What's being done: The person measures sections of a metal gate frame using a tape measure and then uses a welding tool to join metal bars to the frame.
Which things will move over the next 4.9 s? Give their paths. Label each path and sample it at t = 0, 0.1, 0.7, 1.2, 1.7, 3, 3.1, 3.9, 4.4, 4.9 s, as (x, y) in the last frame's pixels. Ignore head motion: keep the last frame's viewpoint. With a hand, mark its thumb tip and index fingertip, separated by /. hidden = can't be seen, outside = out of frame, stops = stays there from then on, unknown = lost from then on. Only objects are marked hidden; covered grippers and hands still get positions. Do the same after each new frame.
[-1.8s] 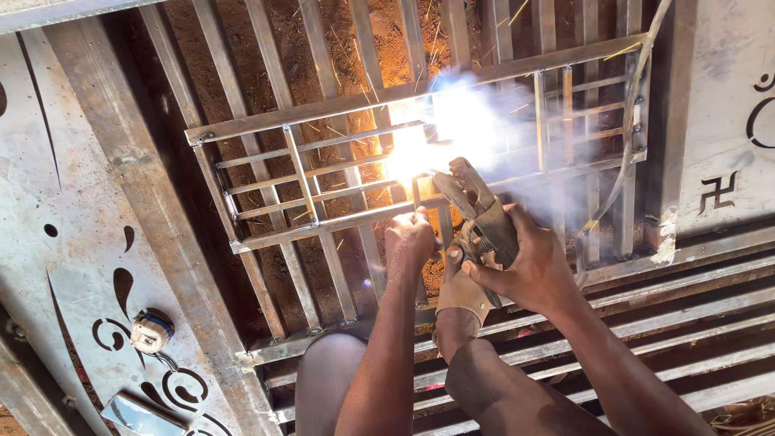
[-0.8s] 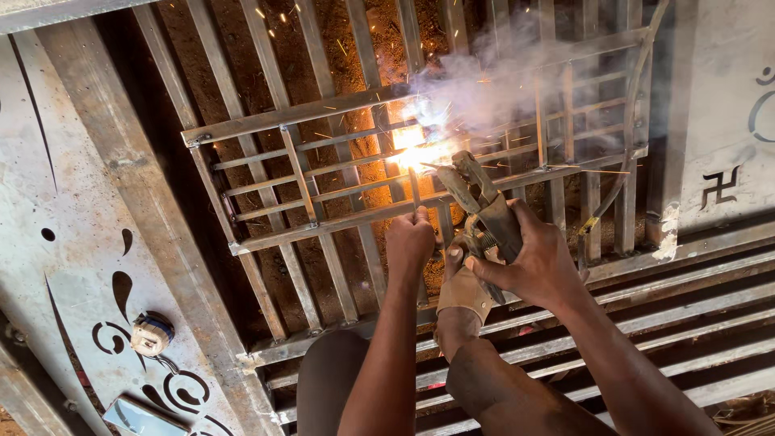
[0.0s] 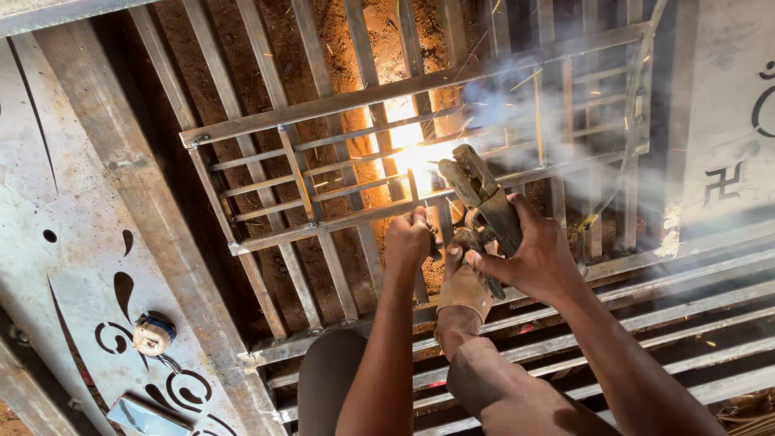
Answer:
welding electrode holder: (494, 206) (494, 206) (494, 204) (500, 184) (503, 158) (494, 148) (496, 149) (493, 149) (531, 168) (509, 178)
left hand: (421, 206)/(432, 229) (420, 206)/(433, 225) (418, 207)/(429, 225) (417, 205)/(429, 226) (419, 205)/(431, 226) (420, 206)/(432, 227) (421, 206)/(433, 227) (421, 209)/(431, 227) (418, 209)/(416, 221) (420, 209)/(429, 223)
right hand: (475, 258)/(495, 210) (474, 258)/(494, 207) (471, 255)/(490, 206) (484, 238)/(492, 197) (494, 214)/(504, 168) (486, 204)/(497, 156) (484, 204)/(497, 159) (493, 204)/(501, 166) (515, 228)/(524, 167) (497, 235)/(505, 170)

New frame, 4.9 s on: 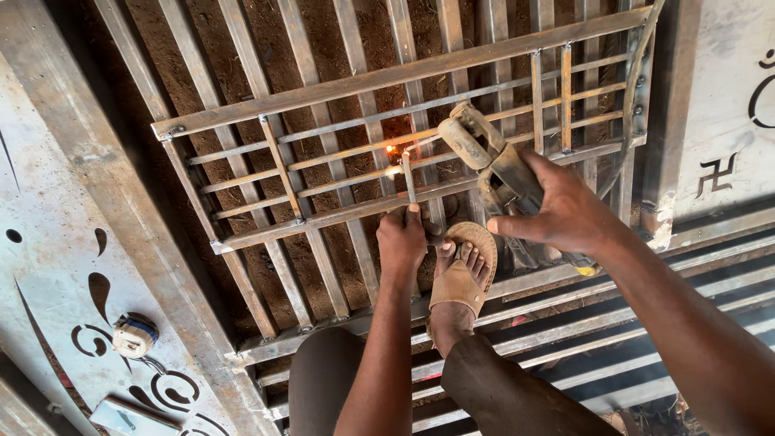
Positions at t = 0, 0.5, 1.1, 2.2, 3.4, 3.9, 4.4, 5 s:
welding electrode holder: (509, 173) (507, 171) (502, 172) (508, 170) (612, 186) (609, 175) (645, 149) (579, 106)
short metal bar: (409, 182) (412, 194) (411, 193) (403, 180) (315, 138) (315, 138) (305, 138) (314, 158)
left hand: (415, 205)/(425, 219) (413, 209)/(425, 216) (417, 205)/(429, 218) (409, 208)/(414, 206) (324, 165)/(309, 173) (324, 165)/(309, 171) (318, 165)/(304, 170) (262, 181)/(264, 193)
right hand: (497, 233)/(503, 163) (498, 228)/(504, 172) (493, 227)/(500, 179) (496, 232)/(520, 150) (549, 214)/(610, 194) (550, 207)/(622, 186) (614, 199)/(667, 168) (561, 160)/(609, 122)

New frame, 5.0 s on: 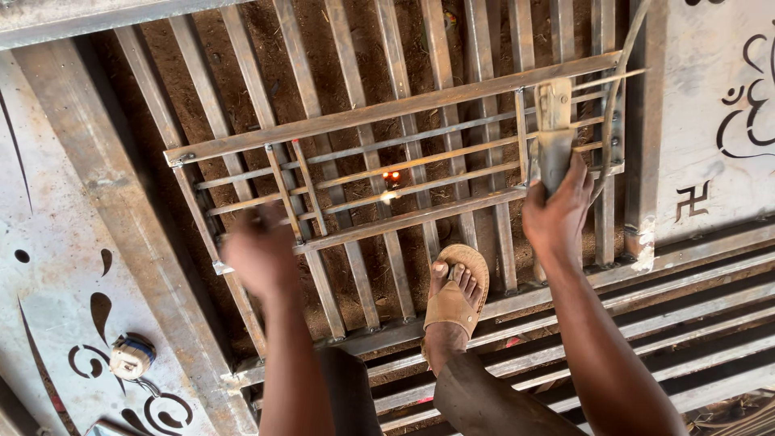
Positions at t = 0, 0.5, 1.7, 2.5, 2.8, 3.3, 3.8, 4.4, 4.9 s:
welding electrode holder: (555, 139) (578, 96) (540, 122) stops
tape measure: (132, 356) (145, 345) (292, 288) (144, 227) (149, 192) (150, 186) (148, 183) (157, 235) (174, 235)
left hand: (263, 206)/(264, 218) (164, 313)/(132, 317) (328, 294)/(307, 267) (181, 216)/(179, 214) (179, 189)/(173, 182) (182, 182)/(177, 176) (184, 181)/(177, 175) (184, 223)/(177, 221) (201, 228)/(194, 225)
right hand: (540, 187)/(580, 153) (551, 156)/(600, 108) (312, 283)/(309, 266) (308, 191)/(308, 182) (305, 176)/(311, 171) (310, 187)/(313, 183) (310, 187)/(314, 184) (324, 195)/(329, 195) (314, 209)/(322, 205)

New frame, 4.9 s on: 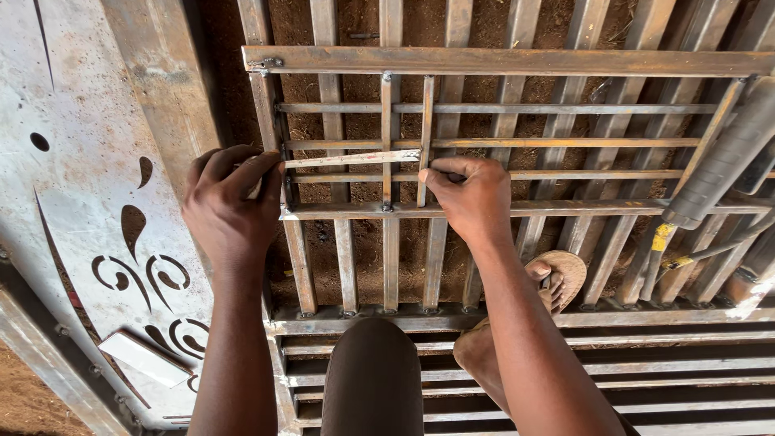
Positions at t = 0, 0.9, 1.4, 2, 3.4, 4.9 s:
welding electrode holder: (734, 139) (734, 139) (734, 139) (734, 139) outside outside
tape measure: (252, 177) (249, 174) (250, 171) (240, 178) (402, 276) (650, 233)
left hand: (275, 161)/(268, 156) (275, 164)/(270, 156) (274, 163)/(271, 154) (260, 158)/(248, 145) (426, 255)/(406, 237) (686, 228)/(663, 224)
right hand: (423, 173)/(430, 168) (419, 173)/(429, 170) (419, 174)/(426, 170) (431, 170)/(444, 158) (725, 158)/outside (754, 264)/outside

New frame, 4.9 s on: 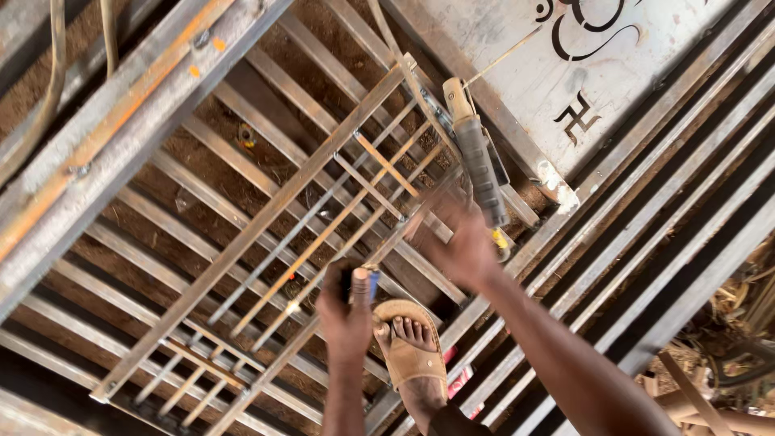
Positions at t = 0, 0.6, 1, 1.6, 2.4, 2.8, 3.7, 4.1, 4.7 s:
short metal bar: (224, 345) (224, 345) (224, 345) (224, 345) (224, 345) (224, 345) (224, 345) (217, 364) (221, 365)
tape measure: (355, 286) (277, 302) (279, 292) (283, 262) (278, 262) (275, 271) outside outside outside
dark sunglasses: hidden hidden hidden hidden (479, 313) (466, 316) (362, 348) (323, 378) (283, 381)
left hand: (361, 270)/(365, 268) (287, 280)/(285, 280) (285, 268)/(281, 273) (287, 237)/(284, 238) (284, 242)/(278, 239) (285, 249)/(282, 248) (134, 429)/(124, 432) (137, 419)/(125, 421) (141, 415)/(128, 416)
right hand: (429, 236)/(419, 203) (400, 243)/(395, 231) (349, 329)/(339, 319) (362, 371)/(350, 358) (472, 275)/(458, 268) (452, 285)/(440, 277) (279, 355)/(290, 344) (232, 364)/(246, 353) (232, 363)/(244, 356)

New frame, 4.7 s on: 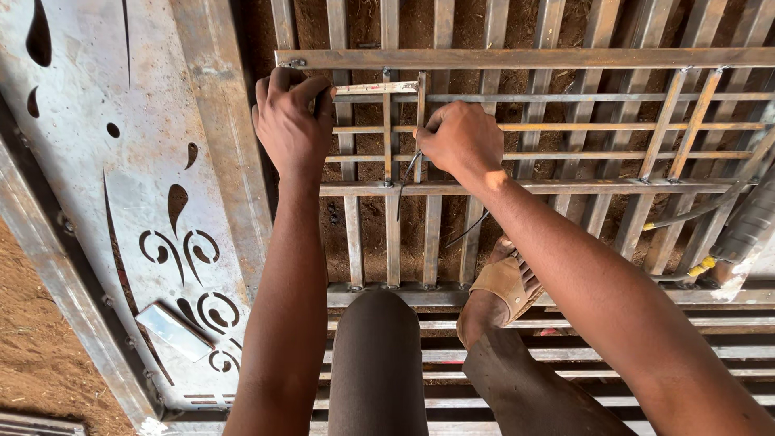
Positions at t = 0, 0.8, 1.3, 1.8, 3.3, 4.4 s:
short metal bar: (420, 126) (422, 128) (423, 130) (423, 127) (421, 130) (429, 141)
tape measure: (309, 99) (301, 123) (314, 167) (314, 167) (315, 169) (193, 236)
dark sunglasses: (438, 194) (454, 200) (446, 207) (439, 212) (433, 210) (490, 294)
left hand: (332, 91)/(323, 80) (324, 111)/(318, 109) (336, 162)/(329, 156) (336, 163)/(328, 155) (336, 165)/(327, 156) (201, 223)/(178, 231)
right hand: (418, 135)/(430, 139) (429, 138)/(447, 148) (427, 178)/(441, 178) (417, 162)/(427, 153) (420, 162)/(427, 161) (511, 248)/(488, 236)

